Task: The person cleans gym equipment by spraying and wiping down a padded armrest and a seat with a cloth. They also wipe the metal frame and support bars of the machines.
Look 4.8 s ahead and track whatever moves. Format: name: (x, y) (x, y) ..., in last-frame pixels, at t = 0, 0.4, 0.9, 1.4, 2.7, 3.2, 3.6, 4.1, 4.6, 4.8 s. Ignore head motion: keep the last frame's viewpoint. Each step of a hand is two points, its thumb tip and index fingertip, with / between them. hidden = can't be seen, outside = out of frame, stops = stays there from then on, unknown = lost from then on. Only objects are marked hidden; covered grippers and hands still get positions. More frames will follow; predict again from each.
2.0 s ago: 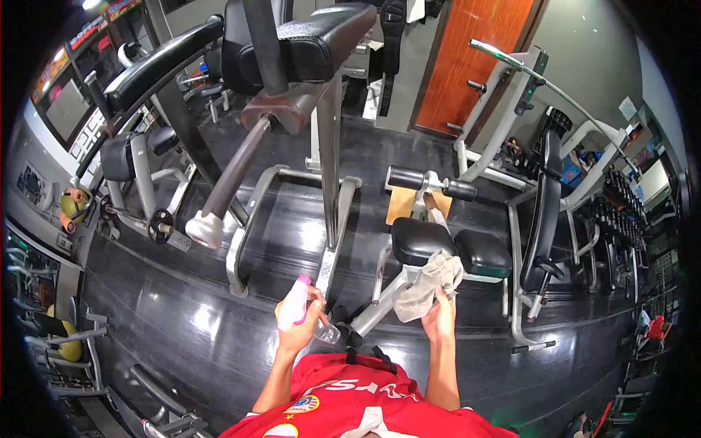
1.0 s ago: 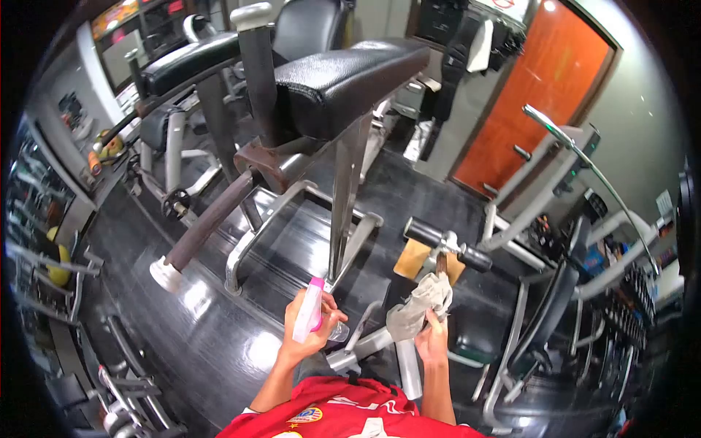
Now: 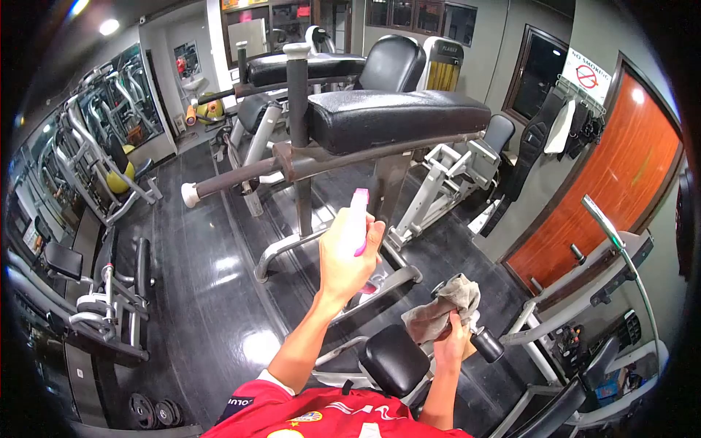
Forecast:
clear spray bottle with pink trigger head: (360, 246) (397, 234) (379, 260) (341, 286) (319, 334) (290, 343) (262, 343) (257, 331) (270, 242) (296, 211)
grey cleaning cloth: (444, 307) (457, 310) (448, 237) (366, 138) (383, 158) (400, 197) (405, 230) (425, 200) (335, 137) (414, 142)
left hand: (381, 225)/(371, 213) (418, 214)/(409, 217) (400, 247)/(394, 241) (359, 277)/(355, 272) (331, 326)/(325, 318) (302, 335)/(298, 327) (276, 344)/(268, 327) (274, 329)/(268, 313) (289, 232)/(282, 217) (310, 203)/(303, 189)
right hand: (452, 312)/(459, 297) (465, 313)/(471, 298) (456, 238)/(461, 226) (376, 146)/(372, 128) (386, 165)/(385, 148) (408, 190)/(422, 168) (427, 221)/(428, 204) (448, 192)/(447, 179) (361, 148)/(353, 127) (410, 147)/(419, 129)

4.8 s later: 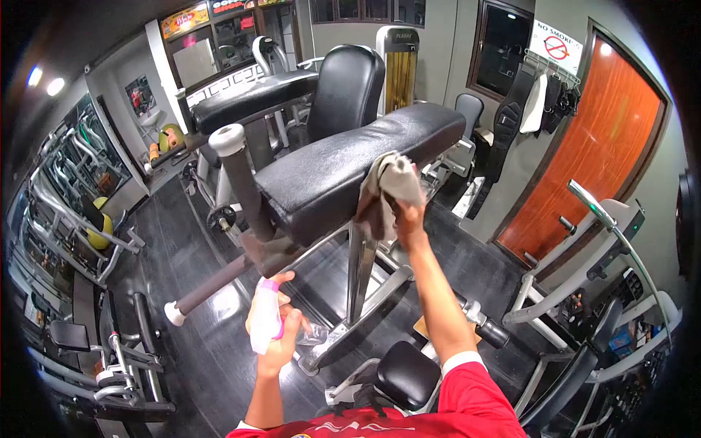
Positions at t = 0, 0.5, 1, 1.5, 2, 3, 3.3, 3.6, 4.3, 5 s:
clear spray bottle with pink trigger head: (284, 323) (289, 292) (283, 295) (283, 299) (284, 297) (254, 351) (259, 353) (269, 356) (301, 361) (296, 359)
grey cleaning cloth: (389, 189) (375, 182) (375, 191) (468, 137) (421, 162) (331, 244) (279, 280) (339, 259) (441, 175) (353, 255)
left hand: (294, 310)/(284, 297) (296, 275)/(286, 267) (293, 279)/(284, 269) (293, 286)/(285, 273) (295, 285)/(288, 274) (264, 338)/(256, 328) (269, 339)/(260, 329) (283, 344)/(274, 333) (318, 351)/(309, 342) (312, 349)/(306, 339)
right hand: (385, 195)/(392, 175) (380, 205)/(382, 178) (384, 199)/(387, 195) (467, 142)/(473, 132) (417, 189)/(419, 159) (317, 265)/(316, 254) (296, 296)/(290, 288) (340, 272)/(341, 264) (441, 184)/(454, 165) (366, 270)/(364, 233)

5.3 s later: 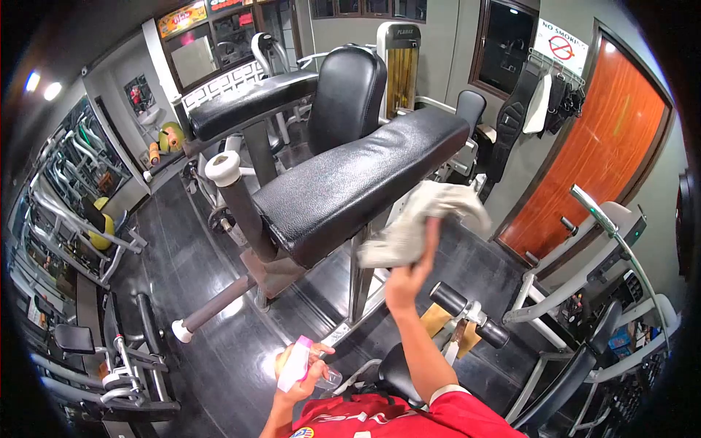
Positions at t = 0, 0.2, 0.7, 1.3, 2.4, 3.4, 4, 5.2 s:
clear spray bottle with pink trigger head: (306, 370) (317, 366) (319, 362) (325, 362) (299, 369) (284, 367) (287, 354) (283, 362)
grey cleaning cloth: (425, 219) (378, 200) (470, 134) (442, 161) (410, 207) (389, 217) (376, 247) (323, 204)
left hand: (322, 361)/(316, 352) (333, 358)/(329, 346) (335, 354)/(331, 344) (341, 354)/(335, 344) (315, 362)/(307, 353) (300, 358)/(294, 349) (305, 353)/(290, 329) (302, 359)/(290, 327)
right hand: (400, 247)/(425, 213) (371, 235)/(377, 200) (466, 148)/(476, 128) (436, 191)/(441, 158) (392, 238)/(397, 210) (378, 236)/(381, 219) (398, 270)/(387, 224) (321, 212)/(320, 182)

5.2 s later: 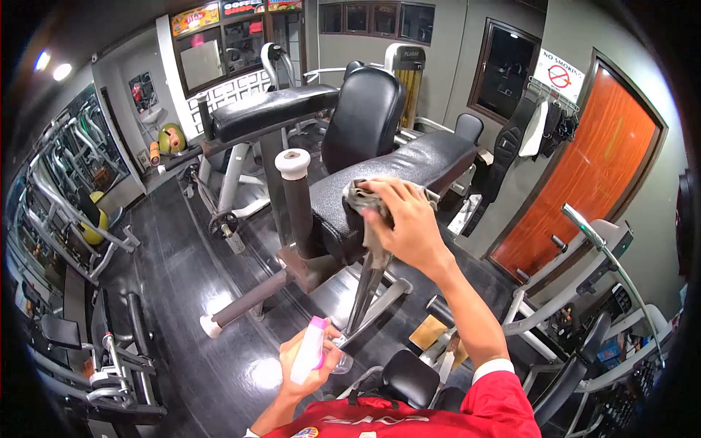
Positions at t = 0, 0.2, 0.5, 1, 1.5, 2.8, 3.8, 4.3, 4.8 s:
clear spray bottle with pink trigger head: (320, 355) (321, 358) (321, 362) (308, 362) (351, 316) (381, 315) (362, 341) (364, 348) (366, 351)
grey cleaning cloth: (371, 206) (376, 181) (336, 196) (344, 207) (447, 288) (438, 221) (378, 179) (345, 181) (335, 178)
left hand: (339, 351)/(329, 320) (342, 354)/(333, 324) (340, 357)/(334, 335) (330, 358)/(319, 343) (375, 306)/(365, 291) (405, 299)/(398, 287) (382, 327)/(377, 318) (388, 341)/(381, 329) (390, 342)/(386, 329)
right hand: (370, 213)/(370, 187) (385, 186)/(382, 164) (326, 193)/(323, 167) (350, 214)/(329, 195) (456, 282)/(456, 270) (445, 228)/(457, 206) (392, 181)/(372, 174) (356, 178)/(336, 173) (315, 173)/(305, 177)

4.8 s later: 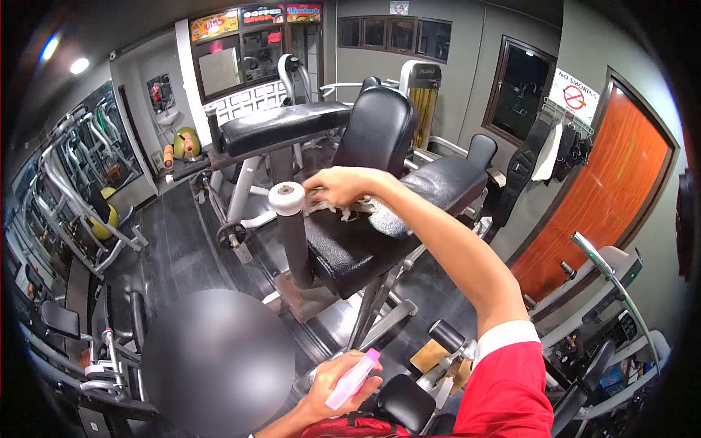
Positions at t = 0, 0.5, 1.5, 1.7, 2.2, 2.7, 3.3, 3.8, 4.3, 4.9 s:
clear spray bottle with pink trigger head: (354, 384) (331, 376) (357, 364) (356, 367) (351, 374) (351, 375) (360, 369) (359, 363) (381, 325) (414, 238)
grey cleaning cloth: (337, 205) (325, 204) (449, 190) (447, 183) (432, 184) (413, 184) (389, 202) (473, 171) (475, 162) (445, 164)
left hand: (379, 378)/(375, 365) (358, 371)/(351, 359) (386, 362)/(381, 351) (384, 364)/(379, 352) (378, 369)/(374, 358) (376, 369)/(372, 357) (385, 366)/(383, 353) (385, 361)/(380, 348) (410, 337)/(398, 301) (441, 243)/(429, 210)
right hand: (317, 199)/(307, 202) (331, 210)/(314, 205) (450, 177)/(443, 167) (452, 187)/(443, 176) (435, 178)/(427, 169) (412, 174)/(401, 166) (404, 216)/(385, 211) (485, 179)/(470, 169) (480, 162)/(480, 151) (449, 167)/(443, 154)

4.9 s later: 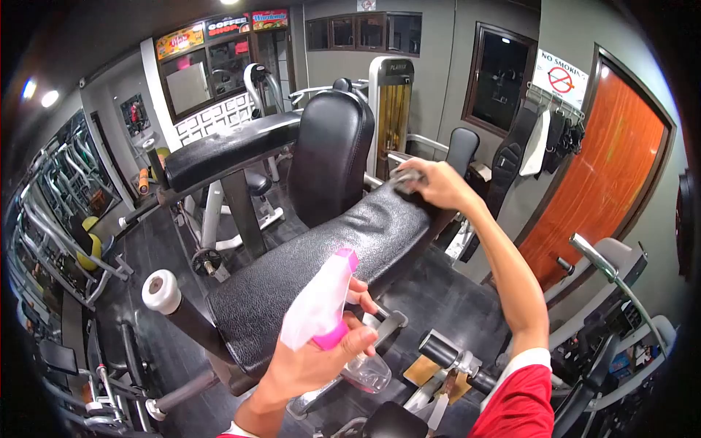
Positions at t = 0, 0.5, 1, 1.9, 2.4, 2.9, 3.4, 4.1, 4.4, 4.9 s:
clear spray bottle with pink trigger head: (335, 326) (333, 335) (334, 339) (334, 339) outside outside outside outside outside outside
grey cleaning cloth: (409, 181) (409, 162) (428, 152) (243, 270) (141, 301) (174, 314) (207, 320) (239, 391) (199, 330) (205, 374)
left hand: (376, 332)/(361, 281) (376, 350)/(363, 300) (379, 354)/(366, 303) (374, 344)/(371, 304) outside/(342, 426) outside outside outside/(225, 437) outside/(220, 435) outside/(213, 433)
right hand: (413, 185)/(405, 169) (417, 169)/(408, 154) (421, 142)/(421, 132) (211, 276)/(198, 267) (149, 307)/(120, 289) (211, 353)/(164, 340) (224, 342)/(210, 329) (264, 400)/(274, 378) (207, 356)/(178, 339) (217, 381)/(218, 366)

